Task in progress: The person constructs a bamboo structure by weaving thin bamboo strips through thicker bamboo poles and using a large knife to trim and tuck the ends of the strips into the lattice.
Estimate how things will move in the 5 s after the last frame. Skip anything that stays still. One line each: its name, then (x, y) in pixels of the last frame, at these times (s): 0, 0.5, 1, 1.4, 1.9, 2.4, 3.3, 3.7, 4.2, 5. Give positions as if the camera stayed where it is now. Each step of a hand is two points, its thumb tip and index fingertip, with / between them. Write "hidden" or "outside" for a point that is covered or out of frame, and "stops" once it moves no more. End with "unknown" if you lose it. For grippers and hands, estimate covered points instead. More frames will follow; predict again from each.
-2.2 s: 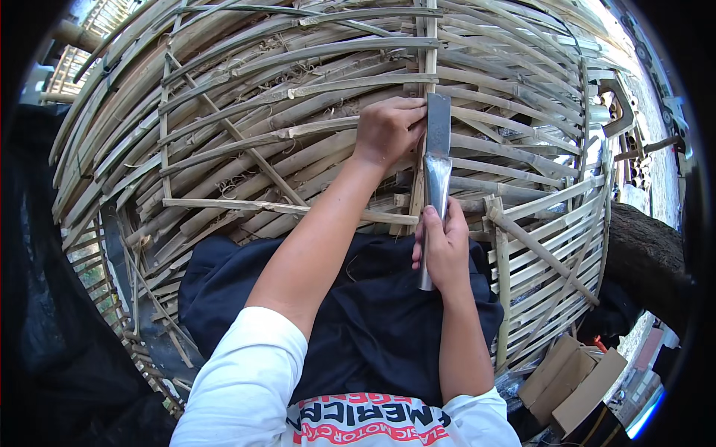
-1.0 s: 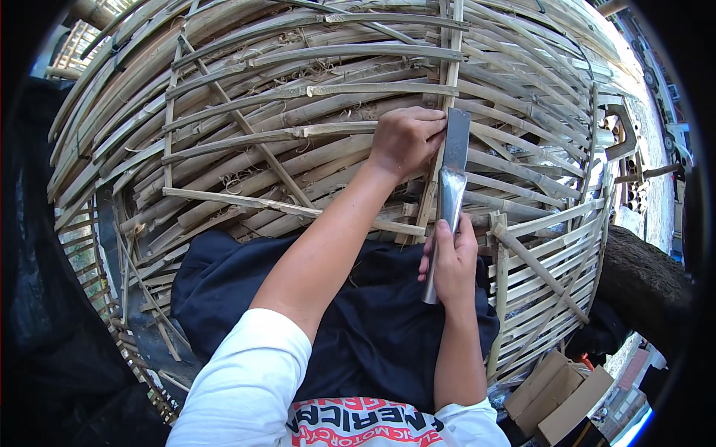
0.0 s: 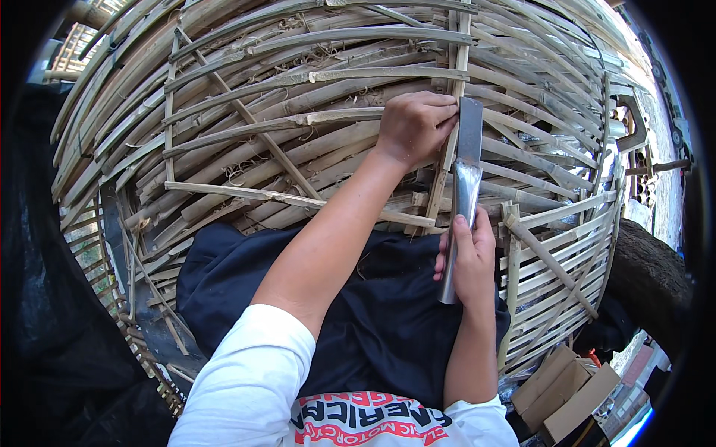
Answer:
large knife with metal handle: (467, 187) (471, 186) (474, 185) (487, 184) (483, 181) (492, 173) (502, 177) (508, 171) (509, 173) (514, 162)
left hand: (458, 118)/(458, 109) (461, 117)/(458, 110) (462, 118)/(460, 110) (457, 123)/(456, 112) (442, 123)/(408, 110) (448, 129)/(405, 122) (448, 134)/(413, 122) stops
right hand: (459, 215)/(455, 209) (463, 216)/(459, 211) (464, 221)/(460, 211) (464, 218)/(470, 206) (461, 220)/(469, 205) (480, 217)/(488, 198) (503, 225)/(514, 190) (513, 216)/(523, 180) (523, 205)/(525, 173) (491, 204)/(509, 185)

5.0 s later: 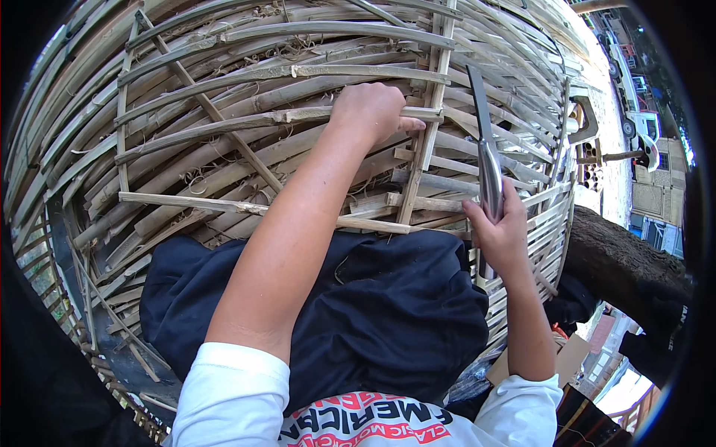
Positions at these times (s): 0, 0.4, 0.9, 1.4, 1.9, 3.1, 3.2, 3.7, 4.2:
large knife with metal handle: (489, 162) (454, 123) (448, 119) (445, 118) (449, 117) (472, 105) (468, 123) (478, 182) (478, 176)
left hand: (426, 131)/(386, 119) (416, 129)/(388, 107) (417, 130)/(426, 103) (423, 125)/(430, 106) (422, 123)/(435, 109) stops
right hand: (468, 202)/(483, 183) (419, 151)/(434, 145) (416, 144)/(433, 139) (416, 145)/(435, 140) (417, 145)/(435, 141) (446, 126)/(453, 123) (452, 149)/(461, 137) (477, 225)/(488, 202) (481, 219)/(489, 192)

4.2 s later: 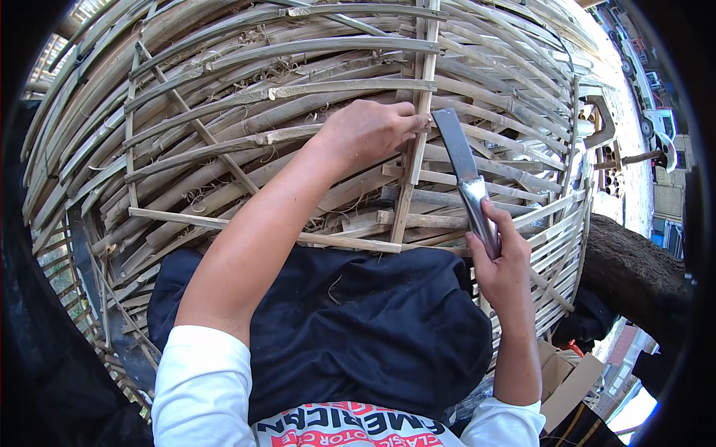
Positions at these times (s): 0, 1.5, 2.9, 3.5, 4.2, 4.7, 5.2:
large knife with metal handle: (472, 190) (473, 193) (467, 184) (465, 182) (467, 183) (480, 172) (473, 175)
right hand: (475, 236)/(485, 207) (479, 236)/(485, 203) (468, 225)/(477, 201) (470, 221)/(477, 197) (467, 222)/(474, 198) (474, 216)/(486, 189) (467, 214)/(478, 186)

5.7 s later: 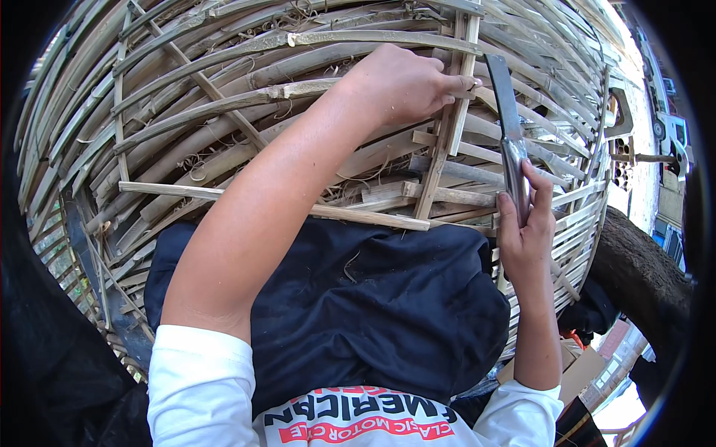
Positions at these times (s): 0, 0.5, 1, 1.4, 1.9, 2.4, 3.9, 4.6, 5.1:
large knife with metal handle: (514, 152) (509, 161) (507, 159) (506, 162) (510, 162) (526, 154) (508, 154) (504, 140) (492, 113)
left hand: (449, 99)/(473, 85) (435, 95)/(465, 87) (431, 89)/(472, 88) (428, 91)/(473, 84) (430, 87)/(470, 90) (436, 90)/(473, 86) (435, 87)/(457, 85) (436, 93)/(470, 88) (442, 99)/(467, 88)
right hand: (506, 195)/(522, 164) (501, 204)/(518, 173) (499, 206)/(513, 175) (508, 204)/(519, 175) (511, 203)/(521, 172) (519, 202)/(529, 172) (510, 199)/(518, 170) (481, 169)/(495, 150) (461, 135)/(476, 128)

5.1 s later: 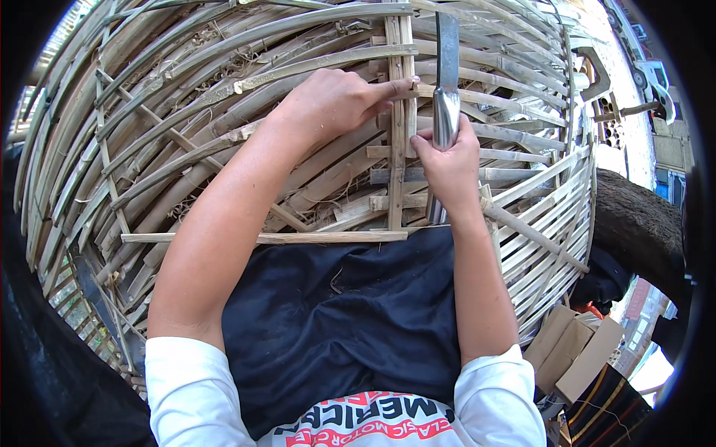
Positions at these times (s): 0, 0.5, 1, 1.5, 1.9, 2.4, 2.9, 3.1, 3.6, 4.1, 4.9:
large knife with metal handle: (445, 107) (449, 105) (433, 104) (430, 98) (432, 95) (429, 96) (438, 101) (436, 109) (455, 125) (475, 134) (488, 129)
left hand: (390, 106)/(414, 89) (382, 100)/(421, 73) (371, 98)/(410, 72) (359, 100)/(403, 74) (362, 99)/(405, 71) (374, 98)/(409, 75) (382, 102)/(406, 84) (381, 100)/(405, 82) (380, 97)/(408, 77) (388, 96)/(414, 77) (383, 97)/(410, 83)
right hand: (418, 137)/(433, 126) (406, 138)/(429, 123) (400, 137)/(425, 118) (393, 134)/(419, 116) (397, 131)/(422, 116) (398, 126)/(426, 111) (400, 128)/(431, 119) (393, 140)/(427, 127) (439, 154)/(458, 126) (478, 167)/(485, 136) (492, 166)/(497, 132)

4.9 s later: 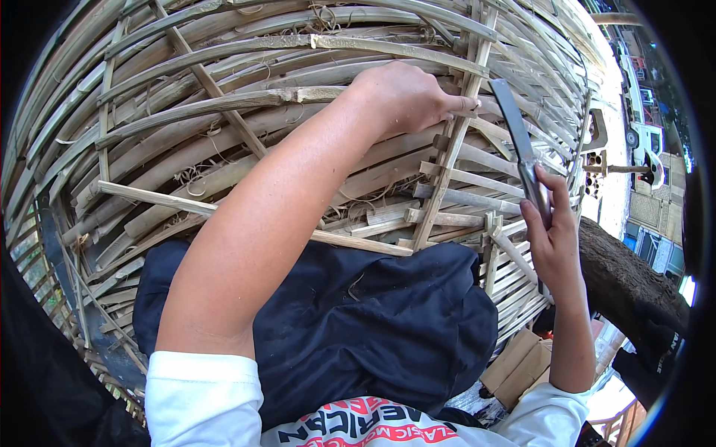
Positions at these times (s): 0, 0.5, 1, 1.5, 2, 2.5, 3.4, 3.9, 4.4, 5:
large knife with metal handle: (529, 173) (535, 173) (538, 174) (510, 170) (515, 174) (523, 164) (531, 156) (510, 169) (536, 158) (533, 167)
left hand: (442, 115)/(466, 109) (444, 114)/(469, 107) (448, 109)/(477, 103) (447, 108)/(471, 102) (447, 113)/(466, 106) (441, 107)/(461, 106) (437, 101)/(457, 98) (445, 102)/(453, 102) (443, 105)/(452, 101) (445, 112)/(451, 101)
right hand: (525, 205)/(535, 177) (526, 203)/(538, 174) (532, 200)/(542, 174) (513, 194)/(521, 166) (515, 197)/(520, 172) (517, 190)/(526, 161) (520, 186)/(526, 160) (509, 192)/(514, 170) (516, 186)/(525, 162) (512, 194)/(518, 171)

